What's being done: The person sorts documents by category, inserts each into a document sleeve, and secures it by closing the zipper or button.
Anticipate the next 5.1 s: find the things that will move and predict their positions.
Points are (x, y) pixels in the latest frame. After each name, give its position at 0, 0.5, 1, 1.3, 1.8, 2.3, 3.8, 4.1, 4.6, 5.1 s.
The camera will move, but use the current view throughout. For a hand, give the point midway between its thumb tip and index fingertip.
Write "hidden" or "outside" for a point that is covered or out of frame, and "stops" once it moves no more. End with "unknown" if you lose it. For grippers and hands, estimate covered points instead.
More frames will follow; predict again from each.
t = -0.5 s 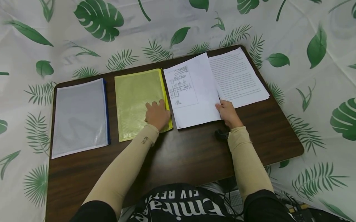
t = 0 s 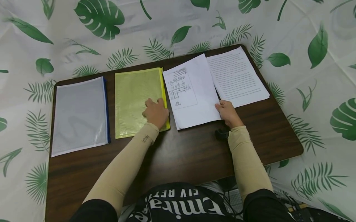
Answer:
white papers with printed diagram: (192, 93) (192, 94) (193, 96) (189, 94) (184, 90) (183, 89) stops
right hand: (217, 104) (217, 107) (217, 106) (214, 103) (208, 101) (206, 99) (204, 99) (204, 99) (204, 99) (202, 101)

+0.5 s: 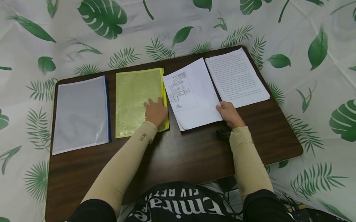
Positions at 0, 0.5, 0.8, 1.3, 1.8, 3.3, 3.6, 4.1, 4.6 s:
white papers with printed diagram: (193, 94) (194, 96) (190, 94) (186, 90) (184, 89) stops
left hand: (163, 102) (162, 101) (162, 101) (161, 101) (162, 102) (166, 105) (166, 108) stops
right hand: (217, 107) (218, 107) (215, 104) (209, 101) (207, 99) (205, 99) (205, 99) (205, 100) (203, 101)

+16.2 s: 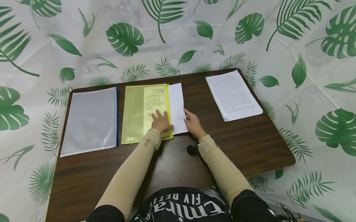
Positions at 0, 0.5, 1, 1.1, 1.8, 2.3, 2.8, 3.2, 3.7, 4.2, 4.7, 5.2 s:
white papers with printed diagram: (165, 110) (164, 110) (162, 110) (162, 110) (161, 110) (160, 110) (159, 110) (159, 110) (156, 111) stops

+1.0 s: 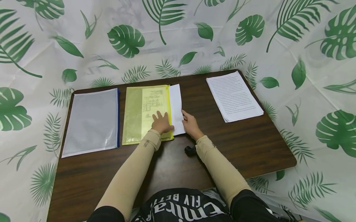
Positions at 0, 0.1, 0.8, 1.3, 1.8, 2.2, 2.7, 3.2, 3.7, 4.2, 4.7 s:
white papers with printed diagram: (162, 111) (162, 111) (162, 111) (161, 111) (159, 111) (159, 111) (157, 111) stops

